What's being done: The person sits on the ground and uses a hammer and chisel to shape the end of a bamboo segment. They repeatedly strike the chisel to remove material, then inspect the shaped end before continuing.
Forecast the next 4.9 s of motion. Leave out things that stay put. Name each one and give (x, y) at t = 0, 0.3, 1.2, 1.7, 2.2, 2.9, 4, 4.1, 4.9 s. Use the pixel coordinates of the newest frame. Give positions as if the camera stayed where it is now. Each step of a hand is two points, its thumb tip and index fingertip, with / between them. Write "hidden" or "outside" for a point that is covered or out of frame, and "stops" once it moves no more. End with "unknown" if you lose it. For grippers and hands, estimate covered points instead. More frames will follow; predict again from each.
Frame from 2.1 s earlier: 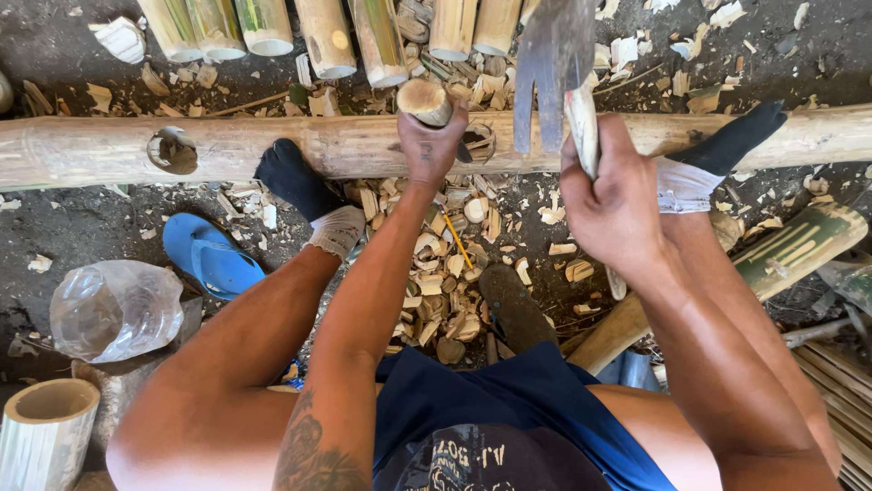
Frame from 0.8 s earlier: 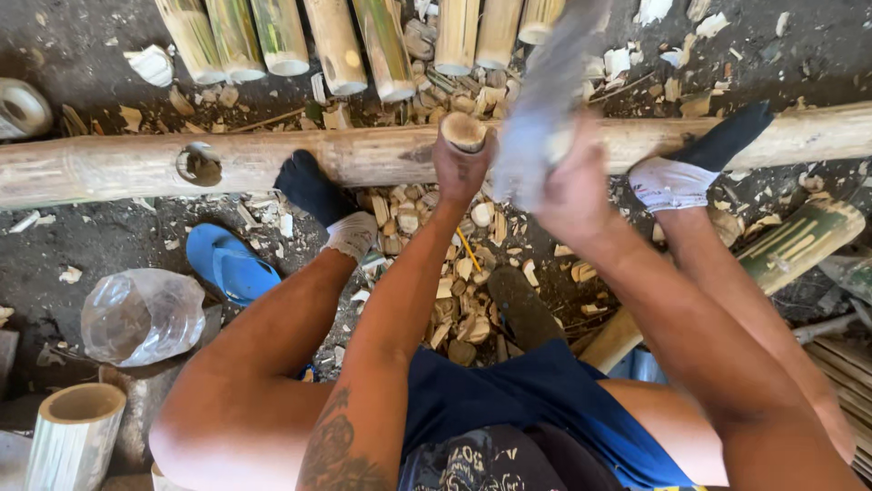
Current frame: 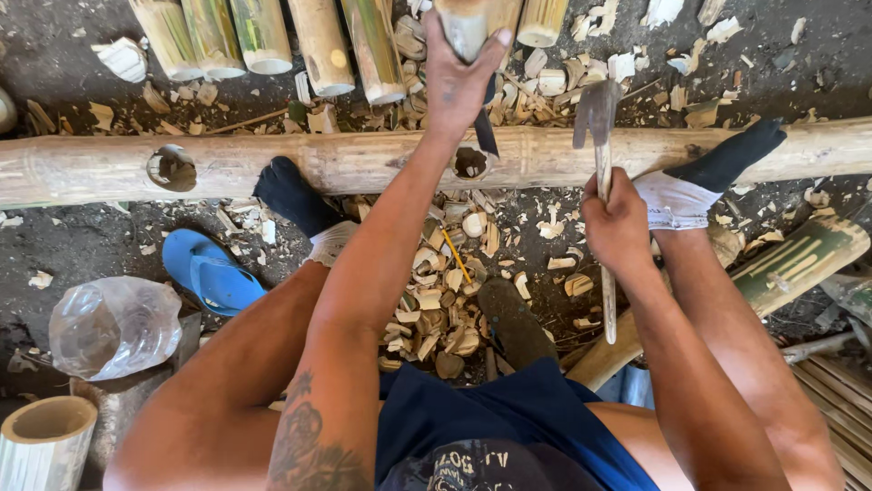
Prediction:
claw hammer with wooden handle: (602, 157) (610, 147) (661, 144) (718, 69) (629, 158) (596, 159) (548, 94) (540, 105) (667, 88)
chisel with wooden handle: (471, 61) (479, 61) (501, 76) (506, 82) (496, 87) (453, 87) (503, 111) (500, 124) (490, 131)
left hand: (501, 45)/outside (508, 43)/(487, 14) (525, 76)/(508, 50) (531, 88)/(511, 64) (520, 95)/(502, 70) (481, 84)/(467, 62) (529, 120)/(516, 99) (529, 118)/(516, 100) (515, 130)/(501, 101)
right hand: (595, 200)/(593, 194) (603, 186)/(603, 180) (590, 28)/(598, 1) (612, 17)/outside (599, 51)/(621, 16) (596, 200)/(596, 193) (605, 144)/(601, 112) (593, 153)/(594, 130) (641, 134)/(647, 84)

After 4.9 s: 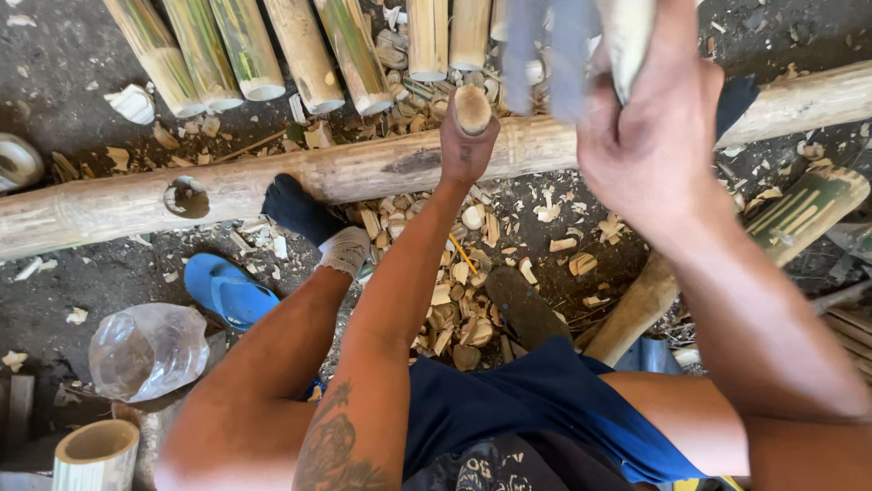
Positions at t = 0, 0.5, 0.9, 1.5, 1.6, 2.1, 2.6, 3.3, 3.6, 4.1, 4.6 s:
claw hammer with wooden handle: (613, 41) (548, 147) (578, 138) (602, 78) (563, 80) (524, 118) (839, 122) (669, 105) (573, 126) (638, 154) (624, 133)
chisel with wooden handle: (471, 116) (451, 125) (459, 97) (475, 109) (474, 112) (487, 136) (500, 101) (474, 115) (479, 133) (488, 129) (475, 118)
left hand: (496, 112)/(479, 85) (475, 116)/(439, 97) (495, 92)/(483, 70) (504, 115)/(493, 83) (508, 120)/(503, 87) (509, 139)/(499, 104) (523, 123)/(513, 80) (502, 127)/(485, 84) (498, 133)/(505, 104) (509, 147)/(501, 96) (504, 120)/(486, 88)
right hand: (598, 90)/(592, 39) (559, 191)/(565, 177) (582, 181)/(583, 168) (615, 133)/(611, 125) (579, 139)/(583, 121) (568, 156)/(578, 129) (748, 134)/(745, 130) (629, 149)/(653, 146) (575, 180)/(590, 154) (598, 199)/(629, 183) (612, 177)/(627, 168)

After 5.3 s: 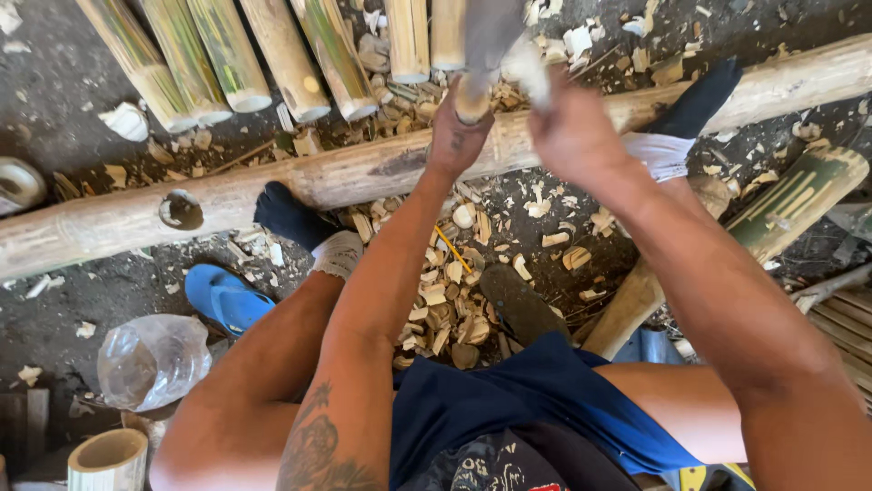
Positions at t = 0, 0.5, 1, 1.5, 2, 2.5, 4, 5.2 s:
claw hammer with wooden handle: (515, 61) (498, 99) (517, 146) (510, 121) (408, 103) (440, 67) (547, 102) (466, 156)
chisel with wooden handle: (470, 106) (459, 137) (411, 101) (388, 115) (402, 135) (423, 147) (441, 106) (447, 176)
left hand: (490, 112)/(476, 87) (485, 147)/(473, 125) (423, 92)/(404, 73) (410, 105)/(389, 92) (434, 120)/(411, 109) (453, 135)/(439, 127) (472, 107)/(454, 77) (468, 175)/(459, 147)
right hand: (546, 107)/(549, 83) (544, 146)/(545, 132) (526, 187)/(530, 177) (525, 167)/(522, 161) (482, 142)/(478, 111) (527, 138)/(521, 114) (560, 160)/(559, 147) (511, 184)/(511, 165)

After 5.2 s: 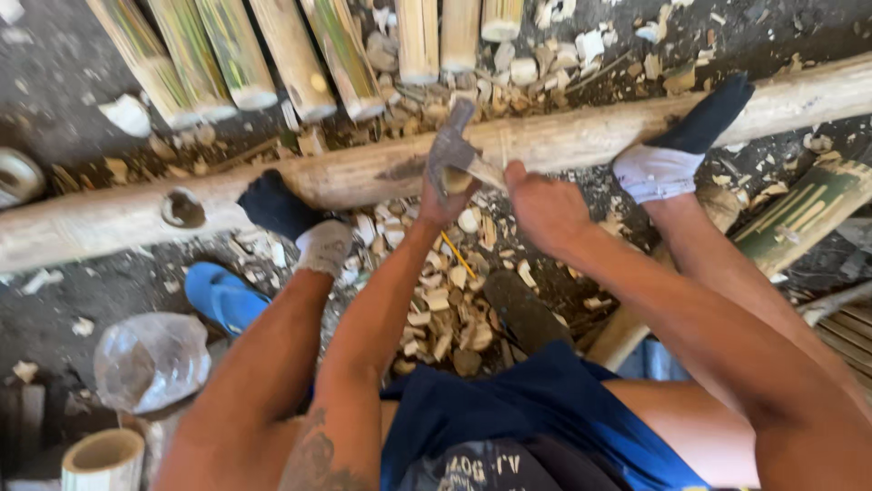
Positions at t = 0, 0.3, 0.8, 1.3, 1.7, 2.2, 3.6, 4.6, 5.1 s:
claw hammer with wooden handle: (474, 164) (511, 153) (524, 101) (447, 87) (445, 109) (471, 148) (534, 111) (607, 182) (585, 219)
chisel with wooden handle: (454, 181) (418, 127) (425, 104) (421, 118) (425, 134) (448, 164) (455, 155) (484, 170) (487, 207)
left hand: (475, 181)/(467, 152) (448, 122)/(436, 112) (454, 86)/(431, 72) (445, 107)/(431, 86) (456, 124)/(444, 108) (465, 133)/(460, 111) (479, 154)/(473, 140) (509, 172)/(486, 147) (495, 246)/(537, 215)
right hand: (520, 192)/(520, 174) (537, 200)/(542, 183) (530, 140)/(535, 119) (505, 126)/(499, 94) (486, 133)/(486, 93) (507, 179)/(512, 159) (530, 168)/(541, 132) (587, 204)/(600, 193) (567, 234)/(578, 226)

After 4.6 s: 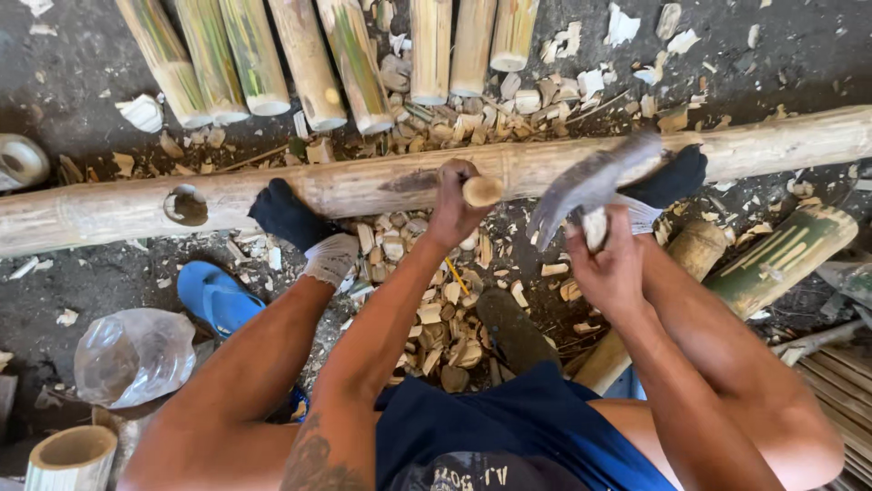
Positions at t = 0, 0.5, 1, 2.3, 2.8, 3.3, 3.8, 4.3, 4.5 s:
claw hammer with wooden handle: (593, 211) (570, 244) (506, 262) (515, 254) (539, 246) (509, 265) (619, 246) (595, 227) (485, 195)
chisel with wooden handle: (477, 191) (478, 226) (475, 212) (473, 226) (453, 222) (445, 217) (450, 183) (452, 160) (448, 190)
left hand: (501, 194)/(481, 169) (482, 264)/(525, 237) (488, 241)/(497, 206) (495, 216)/(505, 200) (454, 258)/(485, 226) (445, 251)/(467, 216) (458, 213)/(464, 163) (457, 193)/(465, 139) (470, 185)/(467, 150)
right hand: (573, 231)/(585, 221) (553, 257)/(563, 251) (518, 275)/(525, 268) (520, 247)/(522, 242) (538, 258)/(548, 272) (506, 282)/(524, 277) (532, 243)/(517, 234) (502, 194)/(490, 182) (499, 204)/(502, 191)

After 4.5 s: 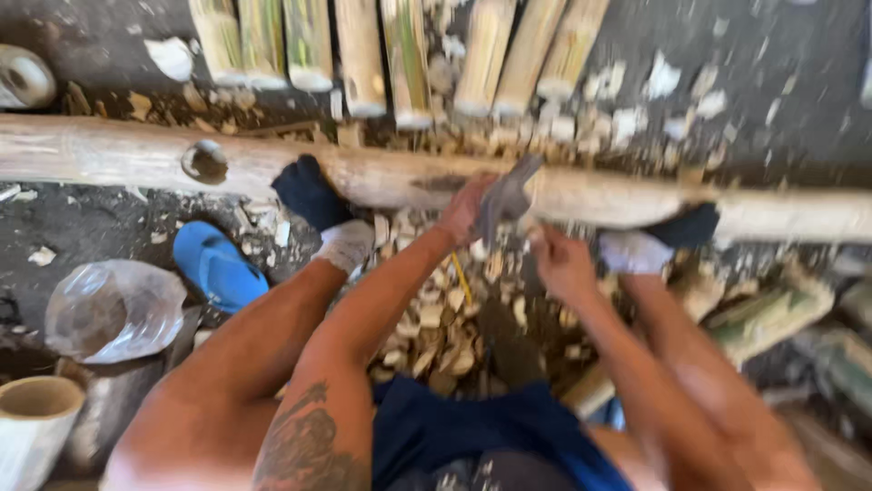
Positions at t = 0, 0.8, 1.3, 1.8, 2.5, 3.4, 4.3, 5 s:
claw hammer with wooden handle: (520, 218) (623, 238) (544, 312) (540, 320) (556, 263) (572, 287) (537, 280) (650, 309)
chisel with wooden handle: (484, 207) (541, 146) (503, 236) (505, 244) (504, 217) (510, 232) (505, 208) (535, 193)
left hand: (506, 206)/(511, 172) (555, 148)/(550, 131) (495, 265)/(522, 262) (492, 263)/(524, 261) (501, 237)/(541, 225) (506, 254)/(533, 232) (511, 235)/(534, 193) (526, 214)/(548, 181)
right hand: (533, 229)/(536, 217) (624, 263)/(608, 280) (544, 329)/(566, 325) (530, 339)/(562, 326) (548, 295)/(573, 296) (575, 304)/(585, 307) (533, 285)/(567, 282) (575, 238)/(580, 235)

